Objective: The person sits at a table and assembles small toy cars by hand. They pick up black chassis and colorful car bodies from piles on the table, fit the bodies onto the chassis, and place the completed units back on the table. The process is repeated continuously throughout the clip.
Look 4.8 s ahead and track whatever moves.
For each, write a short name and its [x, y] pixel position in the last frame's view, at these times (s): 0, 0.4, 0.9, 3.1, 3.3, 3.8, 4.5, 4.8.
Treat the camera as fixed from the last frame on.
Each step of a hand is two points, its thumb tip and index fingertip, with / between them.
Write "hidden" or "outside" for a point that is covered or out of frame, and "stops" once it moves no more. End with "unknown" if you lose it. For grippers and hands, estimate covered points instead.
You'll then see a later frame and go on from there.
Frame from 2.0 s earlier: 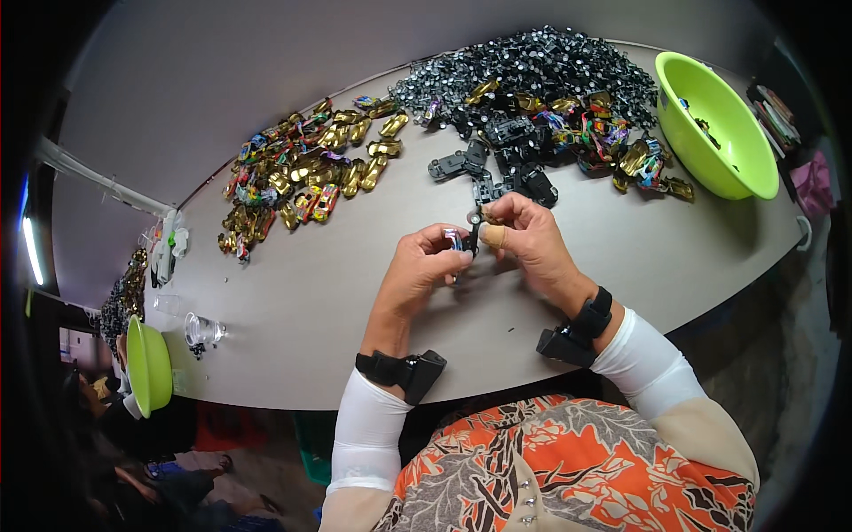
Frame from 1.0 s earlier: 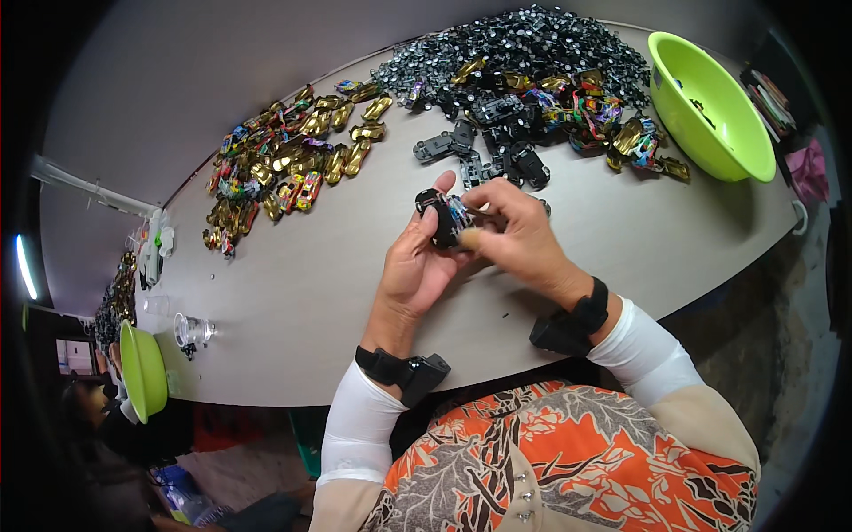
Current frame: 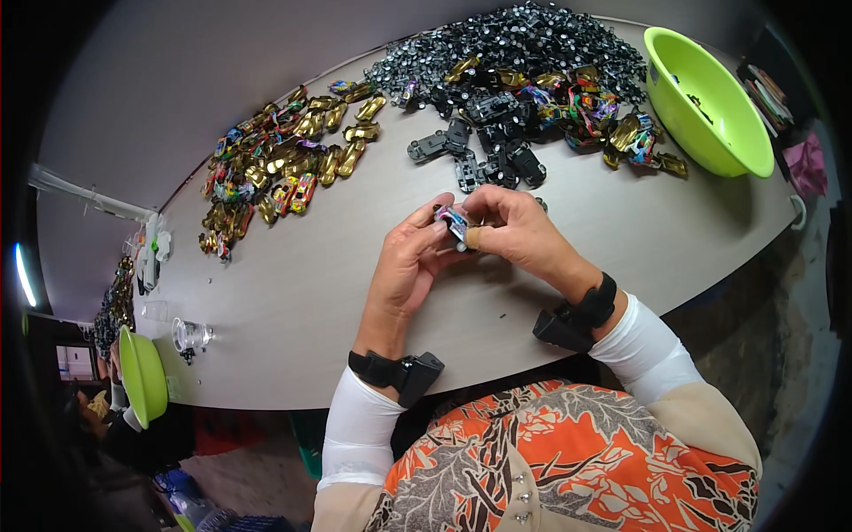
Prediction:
purple and blue toy car body: [455, 223] [465, 201] [452, 209] [461, 227] [464, 226] hidden hidden hidden
black toy car chassis: [451, 230] [442, 239] [443, 229] [457, 230] [460, 228] [449, 244] [458, 250] [440, 231]
left hand: [441, 223]/[451, 199] [421, 209]/[447, 199] [448, 225]/[441, 188] [456, 233]/[456, 201] [457, 234]/[462, 204] [456, 244]/[457, 225] [472, 255]/[474, 245] [437, 224]/[434, 205]
right hand: [465, 234]/[462, 219] [484, 220]/[474, 196] [479, 210]/[482, 202] [468, 239]/[459, 211] [468, 234]/[462, 206] [488, 226]/[488, 222] [486, 243]/[478, 239] [481, 246]/[468, 237]

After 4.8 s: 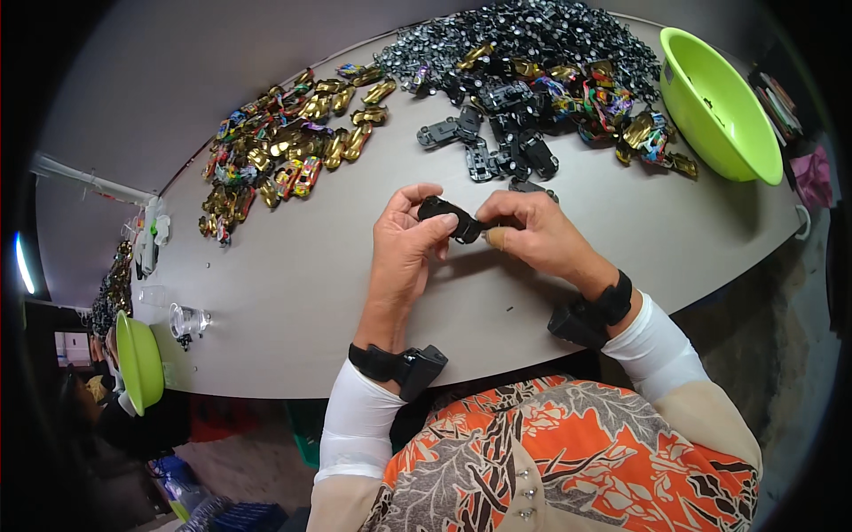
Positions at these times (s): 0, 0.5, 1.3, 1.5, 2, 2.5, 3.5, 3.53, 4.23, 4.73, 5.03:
black toy car chassis: [450, 219] [467, 241] [461, 265] [360, 352] hidden hidden hidden hidden hidden hidden hidden
red and yellow toy car body: [306, 177] [306, 177] [306, 177] [306, 177] [306, 177] [333, 187] [410, 218] [414, 219] [433, 236] [437, 221] [436, 227]
black toy car chassis: [538, 156] [538, 156] [538, 156] [538, 156] [538, 156] [480, 178] [453, 218] [453, 219] [452, 227] [467, 216] [450, 234]
gold toy car body: hidden hidden hidden hidden hidden [362, 181] [463, 272] stops
left hand: [447, 212]/[444, 193] [480, 241]/[483, 226] [468, 278]/[467, 259] [370, 363]/[372, 337] [315, 261]/[309, 239] [350, 208]/[350, 179] [408, 211]/[410, 179] [415, 214]/[416, 181] [441, 218]/[454, 206] [441, 220]/[441, 185] [446, 225]/[443, 191]
right hand: [491, 236]/[478, 226] [505, 230]/[503, 223] [487, 265]/[482, 261] [498, 245]/[485, 236] [524, 180]/[507, 161] [507, 197]/[498, 194] [464, 206]/[463, 195] [462, 208]/[461, 197] [470, 226]/[468, 210] [472, 210]/[478, 197] [460, 225]/[457, 203]

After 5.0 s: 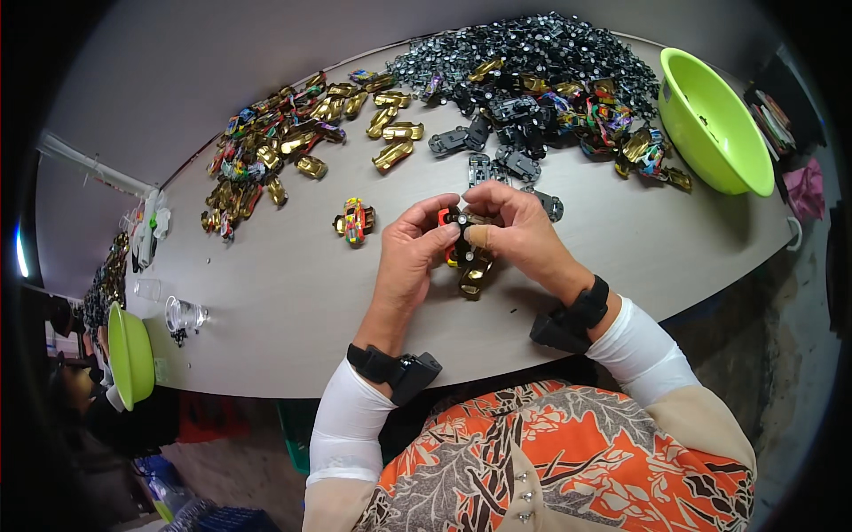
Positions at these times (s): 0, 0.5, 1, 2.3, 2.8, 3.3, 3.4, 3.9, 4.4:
red and yellow toy car body: [447, 229] [446, 218] [446, 220] [447, 234] [475, 207] [494, 200] [496, 196] [467, 212] [476, 200]
black toy car chassis: [461, 235] [465, 230] [460, 230] [429, 205] [441, 211] [444, 216] [445, 220] [466, 231] [447, 217]
left hand: [455, 228]/[453, 196] [450, 223]/[448, 192] [458, 225]/[457, 194] [419, 203]/[430, 192] [440, 209]/[444, 203] [440, 207]/[441, 208] [439, 205]/[438, 209] [462, 225]/[453, 220] [446, 216]/[435, 206]
right hand: [470, 228]/[468, 207] [467, 231]/[470, 202] [471, 228]/[468, 203] [478, 247]/[468, 232] [480, 212]/[495, 180] [489, 195]/[495, 179] [491, 197]/[495, 178] [482, 226]/[480, 205] [477, 222]/[480, 193]

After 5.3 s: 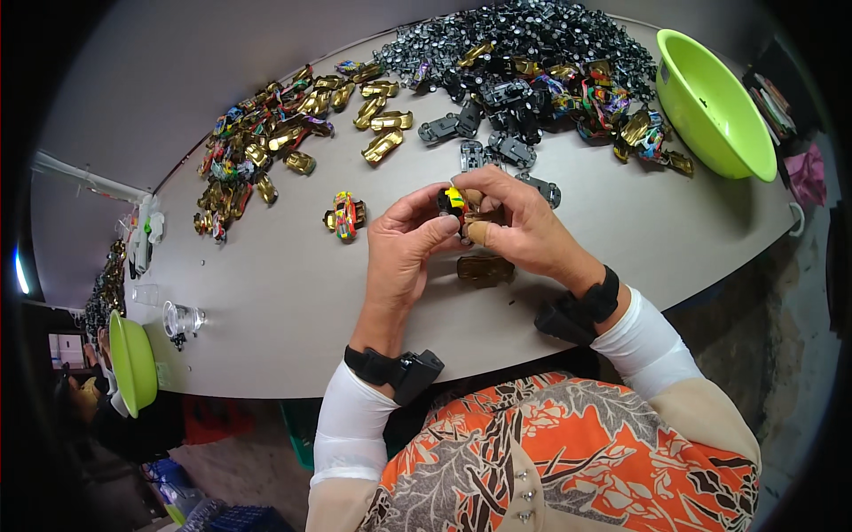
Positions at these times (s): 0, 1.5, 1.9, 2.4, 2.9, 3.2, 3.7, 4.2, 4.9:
black toy car chassis: [451, 214] [462, 240] [441, 217] [441, 227] [465, 242] [460, 242] [260, 206] hidden hidden
left hand: [453, 219]/[448, 186] [477, 247]/[478, 236] [448, 225]/[452, 197] [449, 215]/[454, 202] [478, 251]/[484, 239] [471, 252]/[475, 246] [282, 200]/[254, 188] [270, 227]/[249, 215] [283, 389]/[262, 372]
right hand: [472, 229]/[458, 190] [486, 232]/[480, 227] [495, 200]/[490, 193] [488, 222]/[484, 219] [490, 239]/[485, 233] [486, 237]/[485, 233] [499, 197]/[495, 187] [500, 201]/[498, 195] [502, 214]/[486, 200]

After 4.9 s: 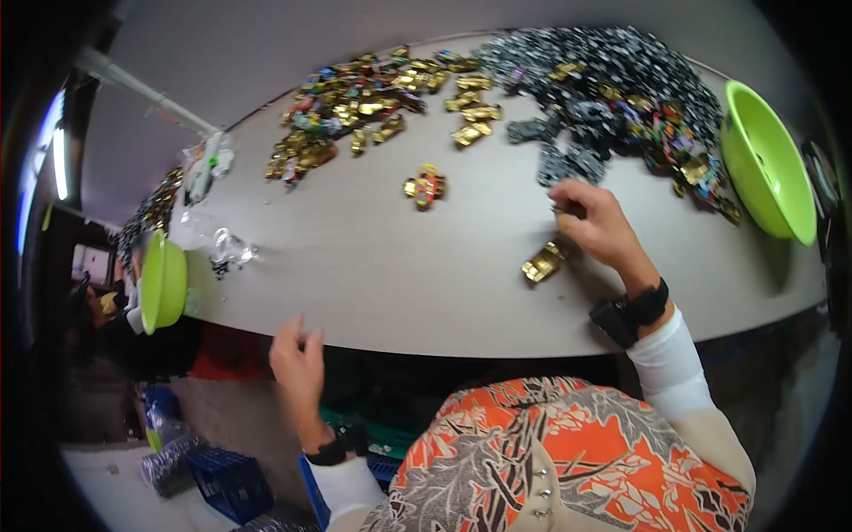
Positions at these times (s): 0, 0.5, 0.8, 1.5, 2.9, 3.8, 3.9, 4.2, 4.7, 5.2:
gold toy car body: [545, 262] [562, 246] [539, 211] [562, 228] [555, 203] [575, 189] [574, 189] [579, 193] [558, 197] [558, 196]
black toy car chassis: [584, 165] [584, 165] [589, 206] [505, 188] [538, 214] [536, 197] [536, 197] [537, 197] [546, 202] [548, 204]
left hand: [319, 333]/[303, 312] [548, 259]/[552, 232] [544, 217]/[541, 196] [510, 186]/[497, 180] [538, 196]/[545, 179] [536, 195]/[535, 168] [536, 196]/[536, 169] [537, 197]/[537, 169] [550, 211]/[550, 175] [547, 208]/[548, 175]
right hand: [569, 216]/[557, 201] [629, 184]/[622, 173] [600, 215]/[601, 203] [578, 215]/[580, 204] [553, 209]/[554, 191] [566, 205]/[576, 172] [566, 205]/[576, 172] [569, 203]/[579, 172] [560, 214]/[561, 181] [560, 222]/[551, 189]

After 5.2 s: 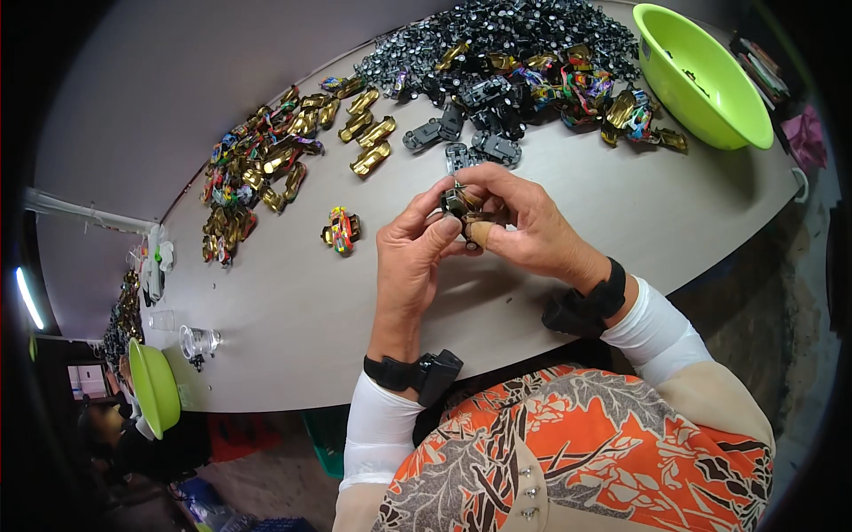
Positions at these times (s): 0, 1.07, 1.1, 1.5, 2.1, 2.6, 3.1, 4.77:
left hand: [458, 220]/[452, 182] [441, 206]/[453, 181] [441, 206]/[453, 181] [444, 207]/[452, 180] [439, 205]/[447, 177] [448, 210]/[454, 178] [453, 213]/[450, 188] [473, 224]/[455, 196]
right hand: [477, 230]/[456, 198] [482, 219]/[457, 189] [482, 219]/[456, 188] [479, 222]/[458, 195] [483, 220]/[461, 184] [481, 223]/[463, 189] [474, 217]/[463, 187] [485, 206]/[479, 197]

